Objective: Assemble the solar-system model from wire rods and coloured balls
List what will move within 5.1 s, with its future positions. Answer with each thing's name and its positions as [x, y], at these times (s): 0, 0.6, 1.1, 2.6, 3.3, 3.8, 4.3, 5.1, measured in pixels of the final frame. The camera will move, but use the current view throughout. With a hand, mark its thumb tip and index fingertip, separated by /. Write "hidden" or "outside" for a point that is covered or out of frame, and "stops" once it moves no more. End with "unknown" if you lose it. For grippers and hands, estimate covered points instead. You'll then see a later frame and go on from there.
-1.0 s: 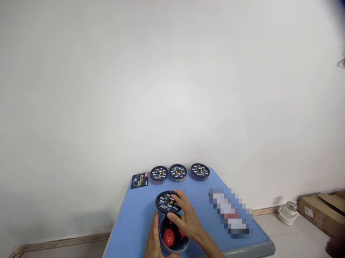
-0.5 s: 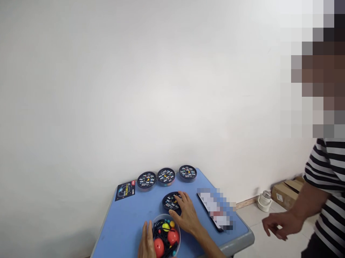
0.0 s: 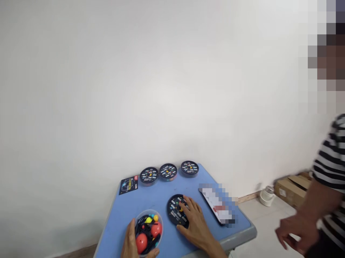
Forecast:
short black centre post: hidden hidden hidden hidden [170, 232] [187, 238] [192, 235] [180, 210]
left hand: [150, 244]/[133, 219] outside/[134, 223] outside/[133, 222] [147, 248]/[134, 221] [146, 245]/[133, 221] [152, 250]/[140, 236] unknown
right hand: [181, 226]/[179, 202] [157, 232]/[151, 234] [151, 220]/[145, 227] [148, 227]/[147, 231] [169, 225]/[172, 224] [186, 230]/[187, 228] [185, 234]/[185, 235] [183, 211]/[178, 213]

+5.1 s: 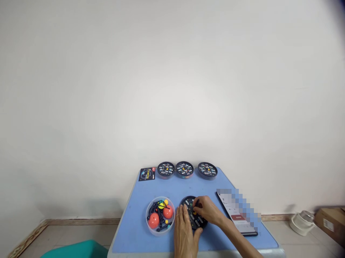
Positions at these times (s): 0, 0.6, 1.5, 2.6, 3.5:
left hand: [192, 229]/[185, 207] [192, 224]/[185, 205] [191, 222]/[184, 205] [156, 229]/[143, 213] [158, 228]/[149, 210]
right hand: [197, 209]/[192, 210] [196, 210]/[194, 213] [192, 208]/[194, 210] [167, 213]/[161, 217] [164, 210]/[162, 210]

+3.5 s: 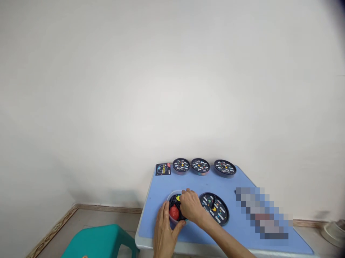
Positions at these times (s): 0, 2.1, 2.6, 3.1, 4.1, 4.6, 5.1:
black connector arm with ring: hidden hidden hidden [178, 186] outside outside outside
left hand: [178, 219]/[168, 202] [183, 203]/[183, 211] [187, 202]/[185, 208] [183, 186]/[180, 182] outside/[237, 255] unknown

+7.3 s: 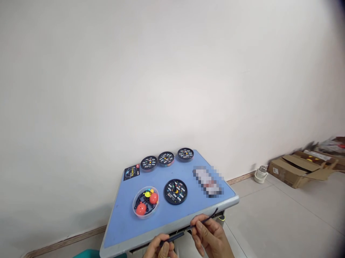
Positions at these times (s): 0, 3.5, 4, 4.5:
curved black wire rod: [205, 220] hidden [194, 208] [190, 184]
black connector arm with ring: hidden hidden [176, 225] [177, 199]

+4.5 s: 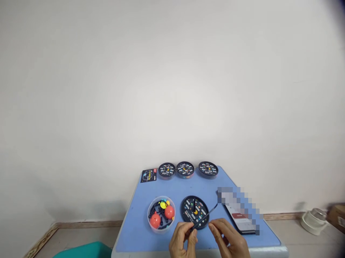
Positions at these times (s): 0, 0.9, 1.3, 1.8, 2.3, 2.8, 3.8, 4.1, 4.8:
curved black wire rod: [215, 207] [208, 185] [207, 187] [205, 192] stops
black connector arm with ring: [200, 222] [197, 197] [197, 200] [195, 205] [196, 204] stops
curved black wire rod: hidden hidden hidden hidden hidden hidden hidden [159, 200] [190, 224]
left hand: [193, 228]/[194, 226] [195, 198]/[198, 197] [194, 203]/[197, 203] [189, 210]/[192, 208] [161, 226]/[163, 220] [153, 223]/[149, 212] stops
right hand: [210, 225]/[207, 228] [197, 188]/[199, 201] [201, 199]/[196, 202] [202, 205]/[196, 211] [184, 206]/[182, 213] [164, 214]/[162, 218] [156, 208]/[154, 214] [158, 193]/[155, 198] [181, 209]/[183, 216]

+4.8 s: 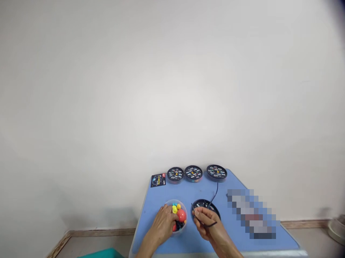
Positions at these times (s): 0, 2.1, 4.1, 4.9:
curved black wire rod: [203, 224] [236, 233] hidden [231, 217]
right hand: [193, 209]/[195, 216] [221, 233]/[218, 233] unknown

